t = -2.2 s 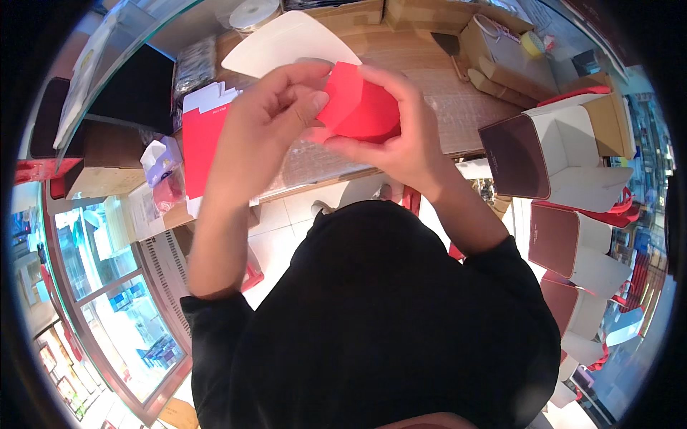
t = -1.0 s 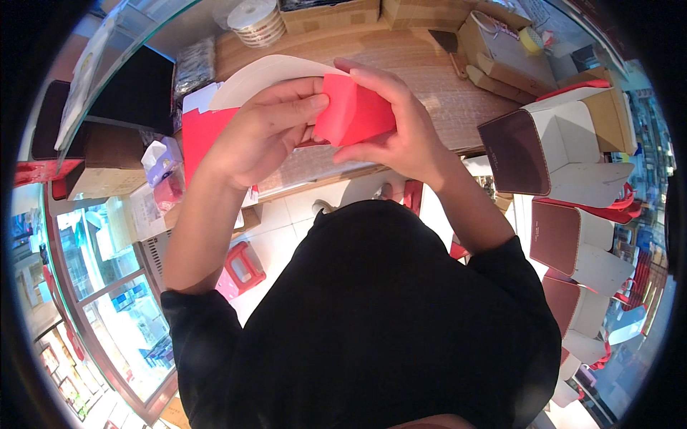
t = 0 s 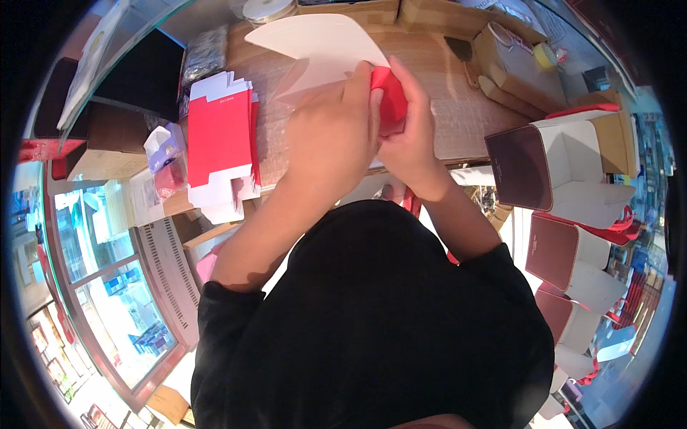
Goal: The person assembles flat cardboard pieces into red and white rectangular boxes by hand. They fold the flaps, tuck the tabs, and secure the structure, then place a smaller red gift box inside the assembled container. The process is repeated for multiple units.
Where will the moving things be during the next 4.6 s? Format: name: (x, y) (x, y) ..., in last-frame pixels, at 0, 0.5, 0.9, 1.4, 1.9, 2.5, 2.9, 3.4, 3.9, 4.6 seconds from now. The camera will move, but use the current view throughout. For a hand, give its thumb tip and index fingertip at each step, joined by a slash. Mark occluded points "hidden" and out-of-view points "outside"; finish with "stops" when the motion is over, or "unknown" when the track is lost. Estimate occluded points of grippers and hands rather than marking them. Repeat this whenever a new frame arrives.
red gift box with wave pattern: (384, 99) (355, 123) (345, 157) (345, 170) (346, 174) (341, 161) (352, 167) (351, 155) (333, 144) (318, 128)
left hand: (377, 95)/(367, 70) (295, 115)/(279, 61) (308, 130)/(302, 82) (317, 154)/(305, 119) (321, 158)/(285, 100) (345, 145)/(318, 95) (342, 135)/(324, 108) (372, 163)/(338, 115) (367, 169)/(327, 102) (310, 129)/(312, 100)
right hand: (349, 119)/(387, 63) (392, 117)/(439, 51) (393, 152)/(394, 91) (387, 148)/(380, 121) (379, 149)/(391, 66) (324, 108)/(324, 85) (329, 121)/(334, 111) (357, 145)/(346, 141) (354, 133)/(339, 128) (326, 122)/(311, 117)

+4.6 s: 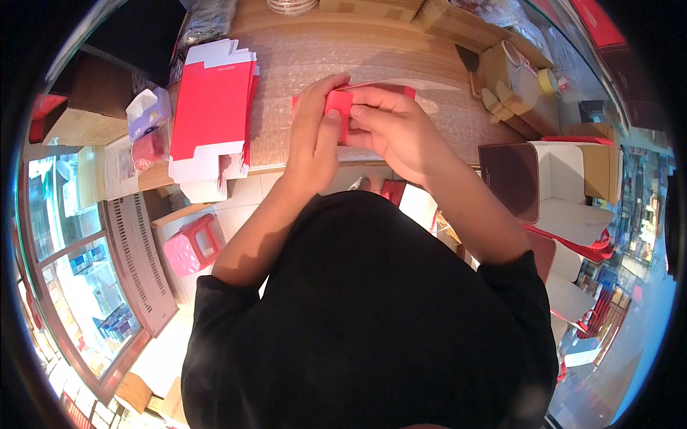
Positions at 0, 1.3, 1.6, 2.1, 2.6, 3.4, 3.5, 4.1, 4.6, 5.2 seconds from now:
red gift box with wave pattern: (341, 112) (349, 111) (351, 109) (348, 109) (349, 108) (346, 93) (341, 91) (347, 91) (344, 88) (350, 89)
left hand: (333, 111)/(338, 80) (313, 96)/(325, 86) (331, 107)/(328, 81) (339, 122)/(335, 75) (336, 120)/(344, 80) (358, 122)/(309, 70) (365, 126)/(310, 71) (371, 122)/(322, 72) (371, 119)/(325, 69) (376, 117)/(330, 64)
right hand: (354, 107)/(335, 99) (379, 115)/(371, 89) (368, 127)/(370, 87) (364, 126)/(359, 88) (360, 121)/(350, 90) (360, 97)/(362, 64) (357, 97)/(360, 63) (354, 94)/(354, 61) (353, 92)/(353, 60) (359, 88)/(353, 63)

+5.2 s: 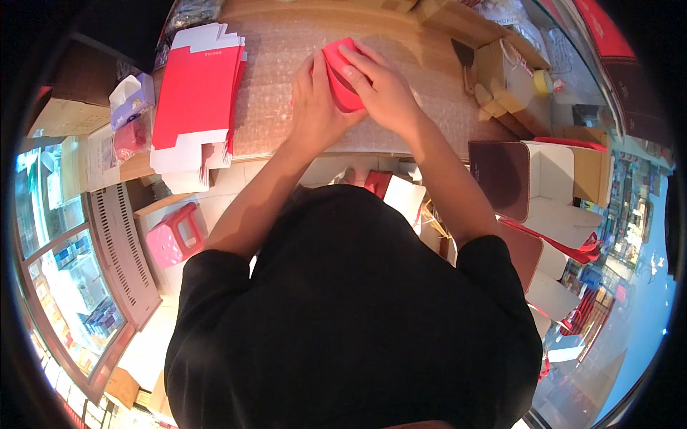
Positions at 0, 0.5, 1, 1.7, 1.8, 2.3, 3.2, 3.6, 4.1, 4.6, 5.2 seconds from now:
red gift box with wave pattern: (341, 77) (349, 76) (344, 76) (343, 81) (343, 83) (335, 81) (331, 92) (333, 96) (353, 63) (313, 87) (287, 135)
left hand: (367, 108)/(322, 51) (364, 107)/(323, 50) (362, 106)/(321, 52) (365, 116)/(321, 53) (366, 116)/(319, 56) (362, 111)/(318, 59) (333, 97)/(312, 58) (324, 104)/(328, 72) (297, 73)/(291, 62) (225, 92)/(246, 83) (238, 65)/(250, 52)
right hand: (351, 77)/(346, 51) (366, 93)/(364, 65) (358, 98)/(356, 70) (349, 68)/(349, 35) (351, 68)/(349, 37) (336, 80)/(345, 44) (355, 100)/(354, 75) (352, 105)/(351, 86) (313, 145)/(312, 100) (382, 70)/(389, 43) (318, 109)/(323, 52)

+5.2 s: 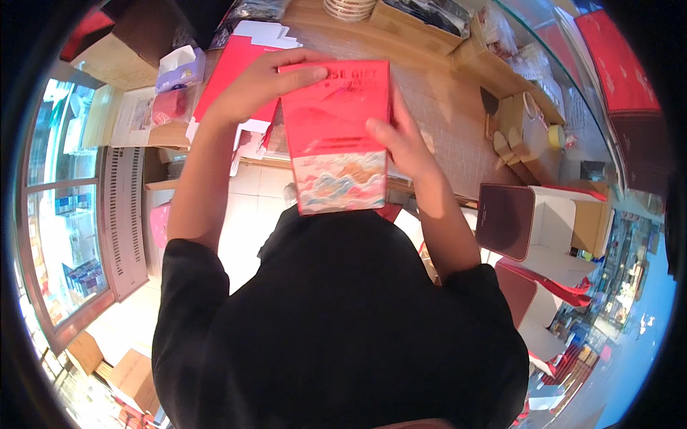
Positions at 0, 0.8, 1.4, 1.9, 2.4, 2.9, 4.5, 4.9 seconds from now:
red gift box with wave pattern: (337, 135) (368, 113) (378, 118) (379, 116) (374, 118) (378, 118) (377, 118) (386, 101)
left hand: (316, 62)/(322, 56) (334, 83)/(320, 58) (351, 90)/(338, 60) (345, 89)/(349, 70) (343, 89)/(346, 73) (339, 91)/(346, 78) (343, 86)/(345, 75) (354, 92)/(346, 80)
right hand: (370, 118)/(381, 74) (409, 96)/(418, 63) (426, 101)/(428, 71) (435, 104)/(443, 71) unknown

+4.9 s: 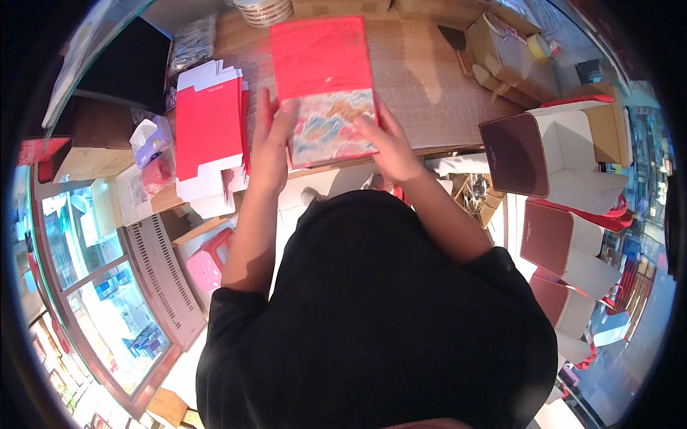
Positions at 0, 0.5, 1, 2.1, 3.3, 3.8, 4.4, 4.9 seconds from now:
red gift box with wave pattern: (324, 92) (328, 93) (240, 130) (137, 208) (347, 106) (558, 126) (579, 160) (585, 161)
left hand: (284, 103)/(279, 91) (303, 136)/(283, 120) (241, 188)/(225, 168) (154, 224)/(164, 218) (261, 170)/(269, 149) (351, 216)/(358, 196) (259, 189)/(259, 171) (285, 180)/(290, 164)
right hand: (356, 120)/(356, 89) (356, 130)/(348, 116) (277, 159)/(271, 139) (251, 156)/(256, 146) (357, 166)/(346, 153) (560, 170)/(546, 144) (376, 164)/(374, 158) (564, 130)/(583, 135)

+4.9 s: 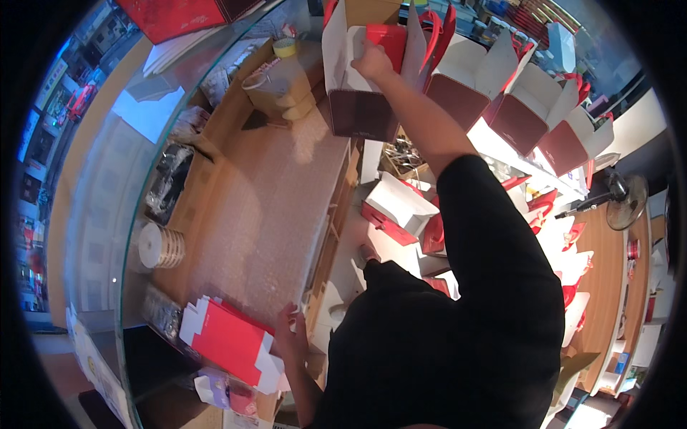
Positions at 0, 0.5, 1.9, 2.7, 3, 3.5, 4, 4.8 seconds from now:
red gift box with wave pattern: (386, 47) (374, 63) (345, 124) (366, 77) (380, 23) (530, 81) (522, 126) (449, 92)
large red and brown carrier box with white interior: (367, 82) (367, 82) (367, 82) (367, 82) (367, 82) (373, 68) (370, 64) (387, 44)
left hand: (299, 318)/(290, 307) (309, 285)/(300, 277) (320, 163)/(296, 148) (321, 83)/(326, 87) (329, 107)/(315, 98) (397, 115)/(388, 89) (384, 105)/(379, 105) (398, 112)/(368, 90)
right hand: (352, 62)/(361, 43) (370, 47)/(360, 33) (398, 116)/(398, 105) (387, 98)/(360, 60) (399, 35)/outside (536, 87)/(552, 88) (533, 132)/(546, 137) (480, 124)/(470, 89)

